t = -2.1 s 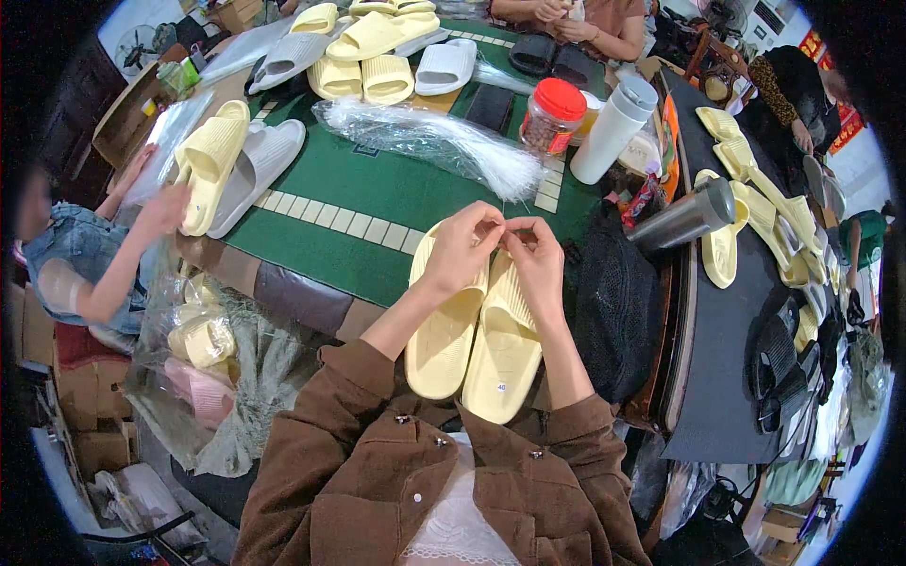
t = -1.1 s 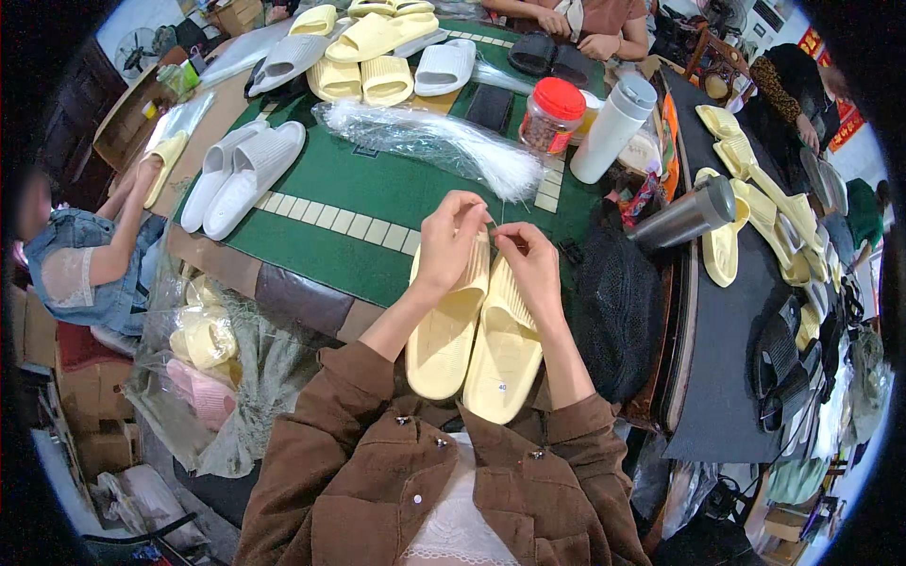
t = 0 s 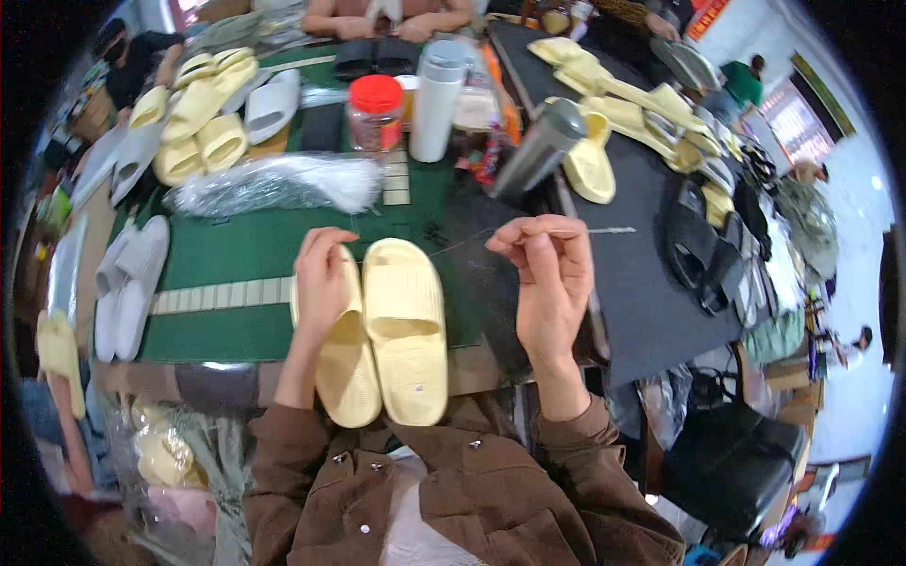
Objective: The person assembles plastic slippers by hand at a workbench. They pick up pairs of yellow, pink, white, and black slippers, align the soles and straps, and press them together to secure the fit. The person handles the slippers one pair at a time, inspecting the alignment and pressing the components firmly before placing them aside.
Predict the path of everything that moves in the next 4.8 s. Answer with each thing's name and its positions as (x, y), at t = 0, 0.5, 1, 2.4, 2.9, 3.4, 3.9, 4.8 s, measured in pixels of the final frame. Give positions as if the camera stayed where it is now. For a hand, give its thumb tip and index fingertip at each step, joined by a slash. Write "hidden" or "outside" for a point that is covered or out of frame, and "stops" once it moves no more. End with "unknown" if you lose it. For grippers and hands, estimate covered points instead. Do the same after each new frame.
yellow slipper: (343, 347) (343, 347) (343, 347) (343, 347) (343, 347) (332, 323) (338, 315) (168, 299)
yellow slipper: (406, 331) (406, 331) (406, 331) (406, 331) (406, 331) (406, 331) (411, 328) (215, 290)
black slipper: (687, 235) (687, 235) (687, 235) (641, 231) (639, 232) (654, 269) (648, 267) (644, 270)
black slipper: (722, 269) (722, 269) (725, 255) (656, 293) (648, 297) (673, 258) (672, 248) (672, 249)
left hand: (332, 247)/(347, 236) (336, 248)/(346, 239) (337, 248)/(348, 241) (338, 248)/(348, 241) (342, 242)/(350, 233) (373, 380)/(376, 345) (403, 354)/(386, 314) (198, 300)/(188, 282)
right hand: (536, 233)/(527, 226) (718, 259)/(723, 250) (719, 244)/(727, 236) (688, 251)/(679, 243) (681, 264)/(673, 247) (683, 277)/(688, 268) (679, 279)/(685, 267) (680, 280)/(684, 274)

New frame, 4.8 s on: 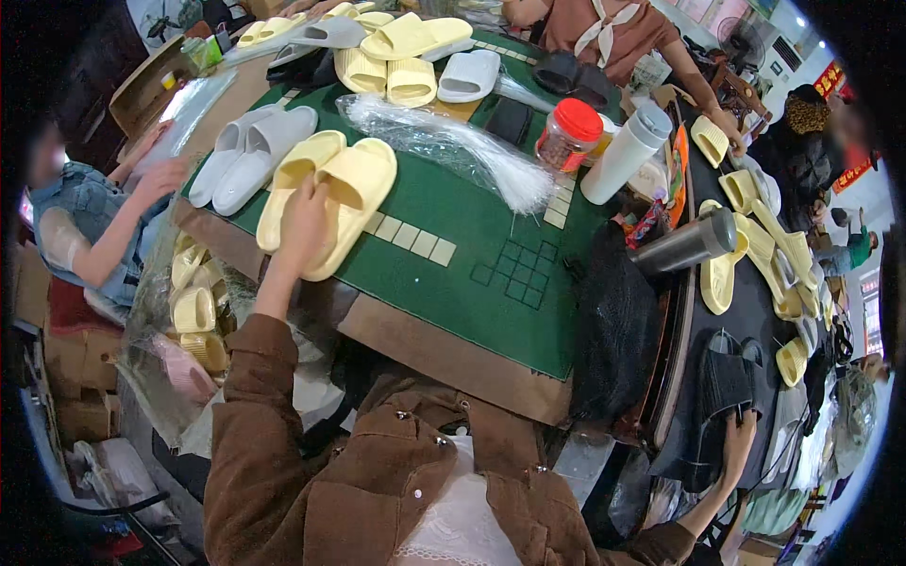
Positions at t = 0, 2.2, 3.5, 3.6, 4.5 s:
black slipper: (715, 389) (443, 290) (439, 294) stops
black slipper: (745, 382) (517, 320) stops
yellow slipper: (719, 266) (719, 266) (719, 266) (719, 266) (736, 339)
thin clear plastic tie: hidden (722, 416) (738, 339) (735, 315) hidden
left hand: (323, 204)/(322, 184) (488, 280)/(516, 249) (478, 290)/(510, 261) stops
right hand: (736, 413)/(742, 410) (714, 393)/(711, 370) (728, 320)/(743, 310) (715, 301)/(742, 292) (732, 404)/(755, 377)

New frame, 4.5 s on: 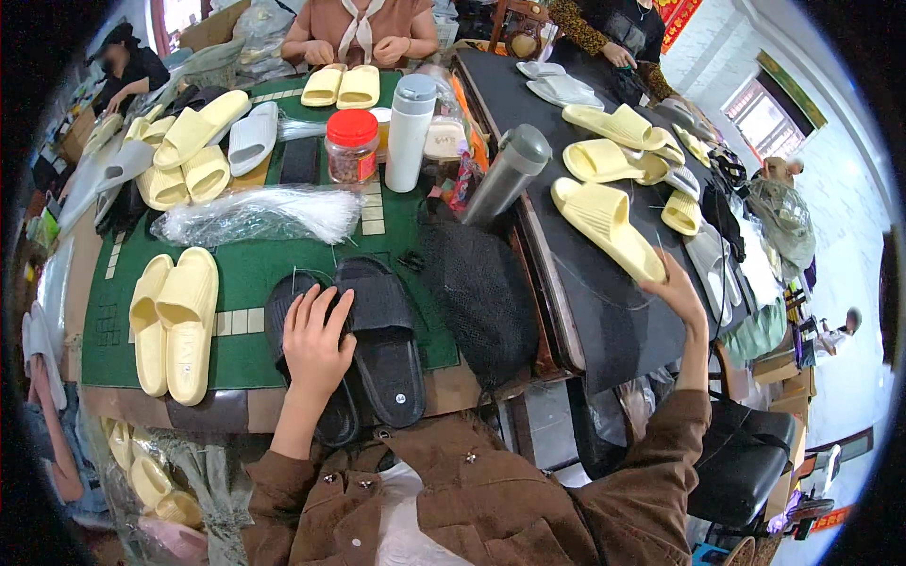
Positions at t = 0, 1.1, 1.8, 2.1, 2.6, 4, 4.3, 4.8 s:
black slipper: (311, 357) (306, 357) (300, 369) (299, 369) (300, 367) (287, 349) (294, 349) (284, 351)
yellow slipper: (609, 229) (619, 257) (645, 252) (664, 245) (639, 264) (607, 264) stops
yellow slipper: (609, 161) (609, 161) (644, 215) (651, 226) (660, 243) (648, 275) stops
left hand: (340, 332)/(348, 292) (342, 331)/(348, 294) (355, 330)/(355, 292) (356, 330)/(356, 291) (354, 330)/(354, 292) (353, 395)/(347, 348) (378, 389)/(364, 344) (358, 374)/(343, 334)
right hand: (641, 285)/(651, 249) (642, 250)/(651, 215) (658, 235)/(657, 231) (683, 239)/(677, 238) (657, 253)/(663, 247) (691, 295)/(687, 279) (758, 336)/(758, 311) (619, 298)/(616, 298)

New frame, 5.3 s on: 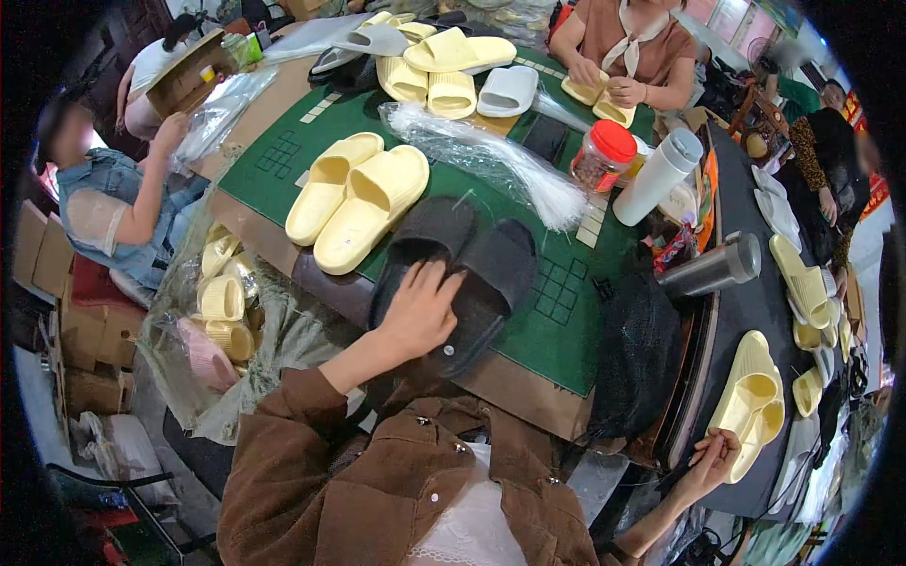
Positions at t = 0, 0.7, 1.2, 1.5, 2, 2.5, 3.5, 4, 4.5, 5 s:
black slipper: (422, 262) (321, 192) (300, 170) (296, 180) stops
black slipper: (484, 294) (362, 206) (337, 181) stops
yellow slipper: (743, 393) (743, 393) (743, 393) (743, 393) (739, 400) (710, 419) (476, 291) (472, 295) (474, 288) (479, 294)
yellow slipper: (760, 424) (760, 424) (760, 424) (757, 426) (761, 421) (740, 403) (531, 321) (537, 328) stops
thin clear plastic tie: hidden hidden hidden hidden hidden (759, 397) (704, 383) (661, 372) (658, 380) (693, 360)
left hand: (446, 309)/(460, 270) (332, 209)/(336, 184) (308, 184)/(314, 161) (312, 196)/(318, 171) (388, 232)/(402, 210) (436, 284)/(451, 267) (437, 279)/(446, 254) (428, 276)/(442, 256) (506, 336)/(529, 294) (512, 342)/(521, 314)
right hand: (721, 437)/(720, 431) (716, 437)/(716, 433) (760, 446)/(759, 439) (755, 408)/(761, 407) (754, 399)/(755, 418) (739, 413)/(740, 406) (546, 338)/(537, 311) (622, 382)/(617, 343) (653, 385)/(644, 361) (720, 356)/(720, 350)

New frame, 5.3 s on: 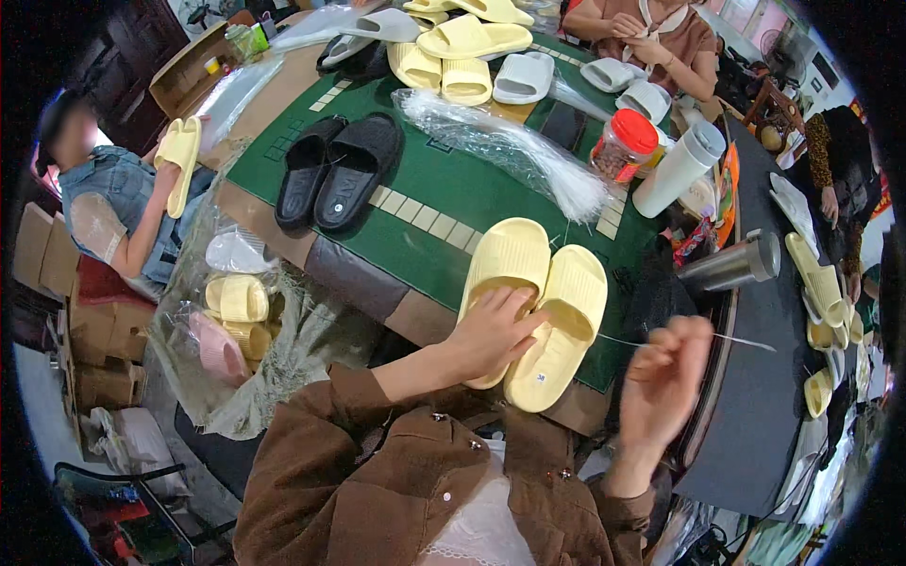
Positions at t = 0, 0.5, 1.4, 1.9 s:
thin clear plastic tie: (687, 337) (585, 342) hidden hidden
left hand: (529, 342)/(545, 315) (517, 321)/(536, 333) (474, 331)/(478, 330) (495, 327)/(505, 300)
right hand: (700, 336)/(693, 326) (574, 347)/(561, 342) (537, 382)/(537, 372) (554, 370)/(551, 357)

